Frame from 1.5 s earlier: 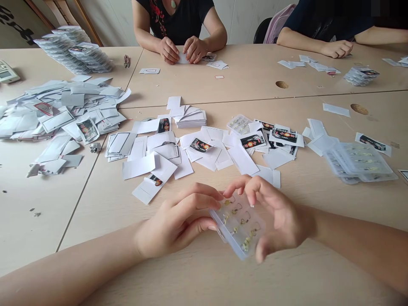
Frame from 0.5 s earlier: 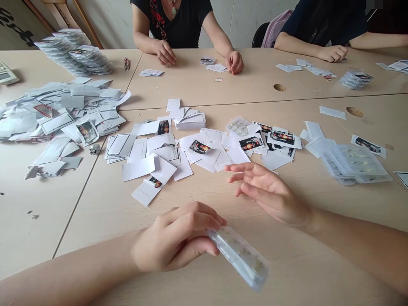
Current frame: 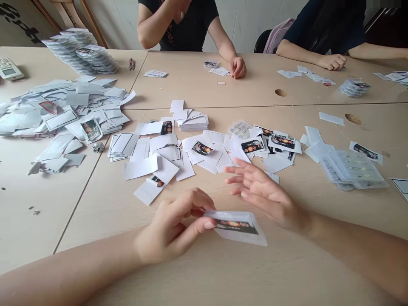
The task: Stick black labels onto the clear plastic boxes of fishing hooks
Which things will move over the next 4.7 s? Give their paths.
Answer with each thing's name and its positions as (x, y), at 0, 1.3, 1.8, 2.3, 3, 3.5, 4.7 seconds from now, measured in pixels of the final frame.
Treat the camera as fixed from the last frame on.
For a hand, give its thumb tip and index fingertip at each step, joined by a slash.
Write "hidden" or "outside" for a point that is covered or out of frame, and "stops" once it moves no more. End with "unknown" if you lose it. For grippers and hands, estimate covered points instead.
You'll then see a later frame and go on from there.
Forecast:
clear plastic box of fishing hooks: (360, 168) (360, 168) (347, 170) (327, 170) (308, 169) (289, 188) (227, 200)
left hand: (212, 223)/(216, 217) (208, 187)/(208, 209) (203, 186)/(208, 209) (203, 186)/(208, 209) (206, 187)/(209, 209) (210, 194)/(209, 212) (216, 225)/(219, 205)
right hand: (246, 191)/(234, 169) (324, 130)/(326, 124) (319, 155)/(330, 156) unknown

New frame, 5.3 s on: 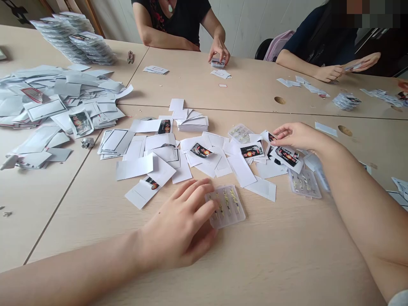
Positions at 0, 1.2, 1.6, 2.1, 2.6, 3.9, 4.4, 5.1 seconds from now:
black sticker label: hidden (298, 90) (219, 168) (213, 178) (218, 179) (242, 164) (238, 183) (234, 191)
white label backing sheets: (270, 137) (297, 108) (221, 178) (215, 189) (217, 193) (219, 175) (209, 174) (207, 173)
left hand: (210, 230)/(218, 210) (215, 234)/(218, 209) (211, 215)/(213, 203) (206, 191)/(211, 201) (204, 190)/(202, 206) (211, 289)/(200, 258) (220, 223)/(221, 204) (207, 201)/(221, 213)
right hand: (270, 143)/(273, 135) (301, 102)/(299, 103) (235, 179)/(229, 180) (230, 182)/(226, 184) (234, 181)/(234, 185) (246, 169)/(246, 188) (240, 191)/(232, 211) (236, 203)/(222, 217)

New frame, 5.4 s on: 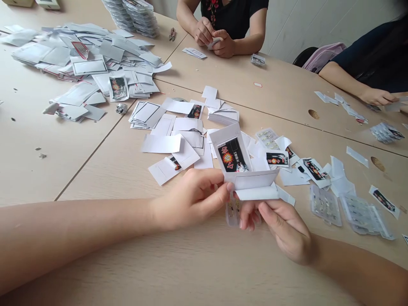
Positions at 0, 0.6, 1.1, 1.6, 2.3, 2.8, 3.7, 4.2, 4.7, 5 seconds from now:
black sticker label: (257, 193) (256, 181) (239, 185) (239, 188) (244, 184) (244, 186) (251, 179) (254, 175) (258, 172) (260, 171)
white label backing sheets: (237, 164) (237, 163) (224, 169) (223, 173) (225, 173) (227, 166) (227, 160) (230, 158) (232, 157) (235, 157)
left hand: (237, 190)/(233, 203) (238, 188)/(219, 201) (241, 200)/(225, 211) (243, 207)/(230, 217) (240, 205)/(229, 217) (238, 198)/(218, 211) (234, 193)/(240, 192) (235, 189)/(252, 180) (235, 183)/(252, 173) (235, 183)/(252, 176)
right hand: (259, 207)/(244, 227) (251, 206)/(249, 186) (242, 203)/(243, 195) (247, 204)/(245, 200) (250, 204)/(247, 204) (252, 198)/(250, 198) (258, 192)/(258, 192) (264, 185)/(268, 189) (272, 177)/(275, 184) (276, 173)/(277, 180)

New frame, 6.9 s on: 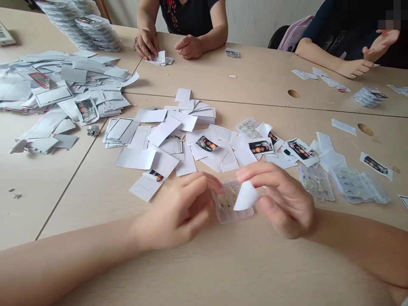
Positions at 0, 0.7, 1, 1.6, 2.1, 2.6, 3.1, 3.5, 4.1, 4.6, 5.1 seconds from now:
clear plastic box of fishing hooks: (233, 202) (233, 203) (238, 201) (230, 204) (235, 202) (238, 235) (236, 226) stops
black sticker label: (245, 196) (223, 207) (222, 200) (216, 189) (247, 175) (262, 202) (245, 226) (243, 233) (239, 222) (238, 219) (238, 217)
left hand: (206, 209)/(222, 202) (210, 218)/(221, 223) (210, 216)/(231, 196) (210, 204)/(223, 171) (213, 219)/(228, 195) (227, 272)/(224, 246) (225, 226)/(215, 247) (223, 234)/(218, 249) (230, 219)/(217, 242) (231, 212)/(214, 239) (238, 220)/(222, 239)
right hand: (257, 200)/(245, 188) (239, 241)/(221, 213) (244, 198)/(247, 194) (228, 218)/(229, 215) (245, 177)/(248, 193) (260, 212)/(266, 218) (254, 232)/(259, 237) (256, 233)/(263, 244) (246, 219)/(264, 236) (246, 217)/(261, 235) (245, 216)/(264, 236)

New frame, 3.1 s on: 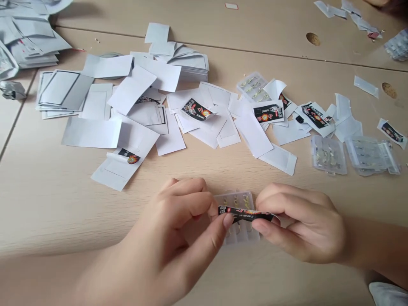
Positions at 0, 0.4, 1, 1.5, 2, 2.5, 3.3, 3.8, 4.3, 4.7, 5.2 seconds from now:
clear plastic box of fishing hooks: (236, 218) (236, 218) (236, 218) (236, 218) (236, 218) (236, 218) (236, 218) (233, 206) (237, 209) (247, 235) (239, 242)
black sticker label: (247, 216) (243, 221) (239, 209) (238, 205) (237, 203) (238, 204) (236, 203) (235, 201) (240, 204) (244, 216) (237, 226)
left hand: (223, 220)/(210, 246) (220, 226)/(213, 245) (227, 207)/(212, 236) (228, 198)/(208, 234) (239, 209)/(218, 235) (253, 216)/(232, 235) (249, 210)/(226, 236) (226, 203)/(207, 224) (215, 207)/(202, 209) (232, 203)/(212, 213) (226, 204)/(212, 235)
right hand: (258, 221)/(264, 227) (258, 219)/(266, 231) (247, 204)/(268, 222) (247, 201)/(264, 221) (245, 201)/(268, 222) (246, 200)/(275, 225) (245, 198)/(276, 223) (244, 197)/(245, 189) (255, 202)/(256, 197) (256, 209)/(265, 205) (252, 217)/(258, 212)

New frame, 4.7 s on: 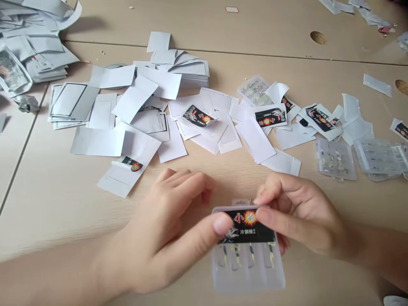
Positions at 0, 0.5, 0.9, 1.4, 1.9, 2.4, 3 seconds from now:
clear plastic box of fishing hooks: (247, 247) (240, 253) (241, 243) (241, 239) (246, 232) (247, 232) (285, 111)
black sticker label: (245, 226) (238, 235) (242, 223) (243, 220) (248, 217) (248, 214) (297, 103)
left hand: (232, 214)/(213, 221) (226, 214)/(213, 244) (225, 211)/(214, 238) (222, 210)/(228, 212) (233, 222)/(224, 215) (225, 229)/(232, 209) (214, 211)/(220, 187)
right hand: (258, 218)/(267, 214) (254, 226)/(260, 221) (262, 219)/(263, 208) (266, 237)/(257, 206) (250, 231)/(228, 189) (255, 234)/(237, 189) (316, 119)/(310, 115)

